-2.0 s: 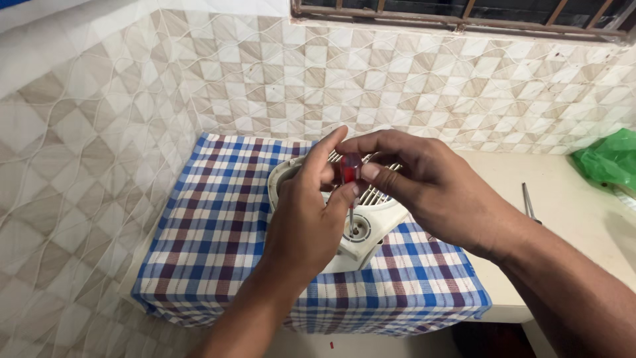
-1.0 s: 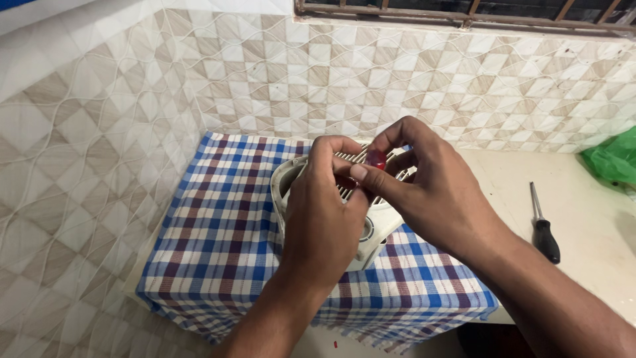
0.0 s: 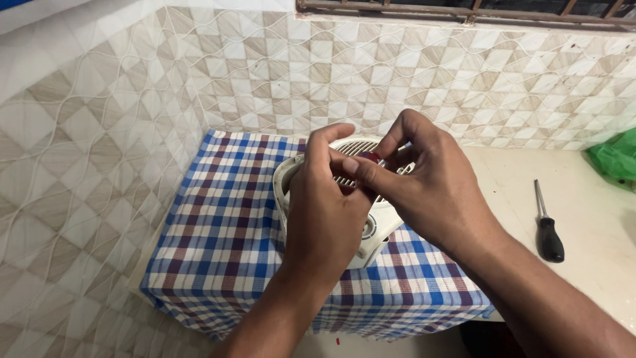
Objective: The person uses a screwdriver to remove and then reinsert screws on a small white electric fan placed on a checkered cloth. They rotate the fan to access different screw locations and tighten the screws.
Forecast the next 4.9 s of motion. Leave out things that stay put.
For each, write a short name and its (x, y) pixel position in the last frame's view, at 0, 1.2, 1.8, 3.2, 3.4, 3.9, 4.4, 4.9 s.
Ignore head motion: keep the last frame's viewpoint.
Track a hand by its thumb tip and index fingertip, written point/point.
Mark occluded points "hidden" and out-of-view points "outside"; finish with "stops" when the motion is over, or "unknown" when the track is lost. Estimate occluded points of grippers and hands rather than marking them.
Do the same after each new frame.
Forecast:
left hand: (372, 174)/(348, 130) (386, 178)/(364, 156) (373, 174)/(374, 155) (372, 183)/(372, 163) (379, 188)/(359, 154) (371, 178)/(368, 161) (365, 175)/(373, 167) (364, 182)/(363, 170)
right hand: (351, 165)/(384, 161) (354, 168)/(382, 166) (383, 163)/(367, 152) (369, 168)/(365, 158) (364, 169)/(383, 166) (360, 167)/(369, 154) (362, 173)/(357, 158) (342, 179)/(379, 170)

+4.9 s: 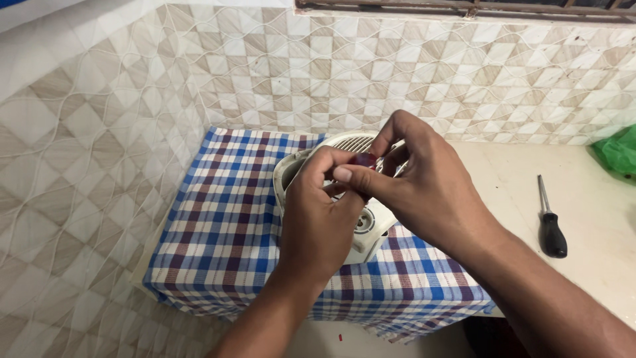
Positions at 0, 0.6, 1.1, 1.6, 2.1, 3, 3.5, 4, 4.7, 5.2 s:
red-handled screwdriver: (362, 179) (369, 176) (375, 177) (368, 179) (371, 179) (381, 177) (368, 178) (359, 179) (364, 178) (368, 176)
left hand: (366, 178)/(365, 166) (370, 174)/(362, 132) (377, 183)/(365, 177) (372, 172)/(378, 161) (389, 179)/(369, 155) (383, 173)/(378, 153) (373, 171)/(370, 155) (371, 172)/(361, 167) (371, 185)/(359, 128) (370, 175)/(336, 110)
right hand: (344, 175)/(382, 165) (372, 164)/(365, 155) (354, 171)/(387, 162) (376, 160)/(360, 151) (379, 157)/(365, 150) (369, 168)/(394, 157) (374, 164)/(366, 151) (350, 175)/(377, 163) (365, 155)/(363, 133) (375, 167)/(358, 148)

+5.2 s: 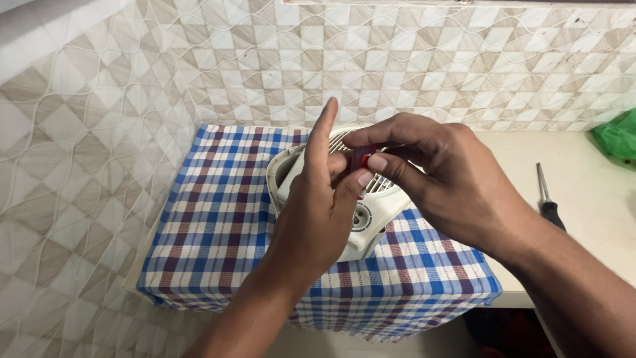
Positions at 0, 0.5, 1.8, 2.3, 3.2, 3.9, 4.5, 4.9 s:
red-handled screwdriver: (362, 174) (363, 175) (354, 181) (380, 180) (358, 182) (351, 173) (350, 175) hidden
left hand: (364, 172)/(327, 106) (379, 163)/(359, 150) (370, 190)/(364, 153) (380, 178)/(376, 159) (381, 183)/(362, 150) (366, 156)/(351, 124) (353, 120)/(366, 145) (378, 125)/(378, 159)
right hand: (369, 165)/(351, 145) (352, 167)/(389, 154) (352, 176)/(349, 159) (361, 170)/(380, 162) (358, 163)/(376, 153) (377, 168)/(373, 159) (361, 259)/(359, 186) (354, 258)/(356, 187)

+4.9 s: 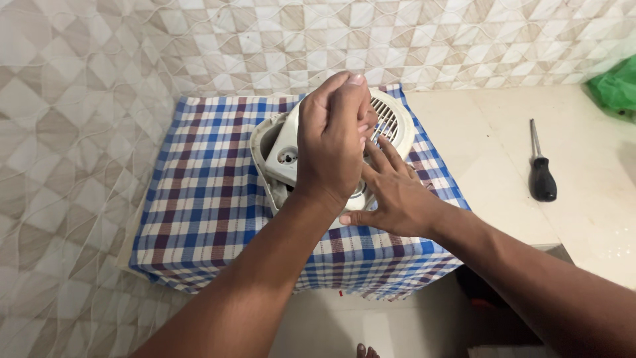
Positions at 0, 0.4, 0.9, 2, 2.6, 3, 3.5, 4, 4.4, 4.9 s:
left hand: (359, 77)/(360, 117) (367, 77)/(391, 99) (352, 85)/(348, 121) (405, 102)/(403, 148) (346, 75)/(370, 94) (350, 60)/(363, 97) (352, 74)/(359, 121) (403, 109)/(388, 147) (350, 66)/(374, 90) (346, 83)/(361, 120)
right hand: (342, 224)/(343, 151) (343, 222)/(345, 146) (345, 221)/(348, 156) (331, 214)/(350, 149) (333, 213)/(350, 146) (333, 203)/(351, 143) (332, 210)/(348, 148) (326, 209)/(342, 158) (329, 204)/(345, 145) (332, 207)/(351, 145)

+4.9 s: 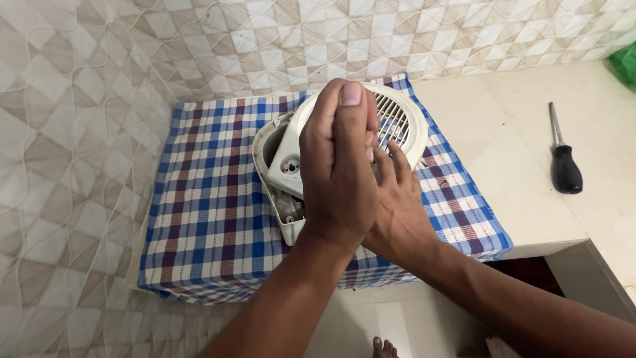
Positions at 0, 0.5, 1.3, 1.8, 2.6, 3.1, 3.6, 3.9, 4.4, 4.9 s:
red-handled screwdriver: hidden hidden (299, 156) (251, 202) (208, 207) (272, 152) (412, 127) (385, 110) (331, 103) (333, 99)
small white electric fan: (340, 161) (340, 161) (340, 161) (340, 161) (340, 161) (340, 161) (336, 168) (331, 162) (315, 162) (313, 166)
left hand: (352, 92)/(371, 132) (363, 96)/(371, 148) (252, 96)/(267, 119) (164, 176)/(180, 197) (160, 174)/(151, 188) (189, 122)/(223, 118) (274, 137)/(283, 149) (276, 137)/(275, 142) (257, 167)/(261, 177) (272, 176)/(252, 177)
right hand: (341, 215)/(358, 149) (339, 216)/(353, 151) (348, 218)/(349, 163) (341, 205)/(348, 217) (283, 233)/(298, 237) (327, 170)/(327, 171) (416, 141)/(403, 163) (388, 128)/(376, 147) (345, 123)/(342, 134) (346, 117)/(333, 115)

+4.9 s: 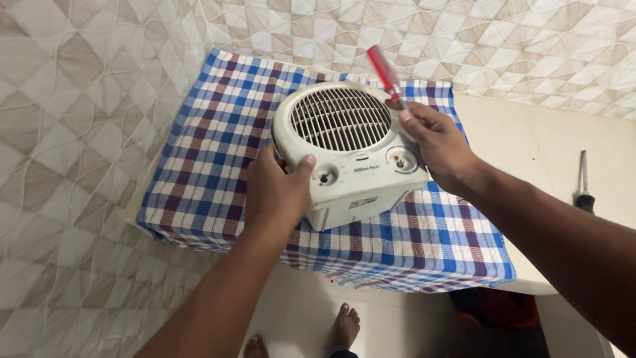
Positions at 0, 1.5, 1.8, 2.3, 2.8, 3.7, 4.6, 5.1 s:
red-handled screwdriver: (394, 89) (442, 162) (439, 163) (436, 162) (433, 161) (433, 164) (430, 171) (409, 112)
left hand: (313, 156)/(286, 152) (387, 190)/(354, 159) (381, 203)/(352, 165) (375, 209)/(355, 168) (331, 202)/(281, 153) (307, 185)/(299, 179) (295, 109)/(293, 139) (291, 110)/(278, 143)
right hand: (404, 112)/(387, 106) (436, 182)/(421, 186) (434, 183)/(416, 185) (434, 182)/(417, 187) (417, 169)/(413, 182) (414, 174)/(412, 186) (406, 178)/(407, 201) (405, 108)/(396, 135)

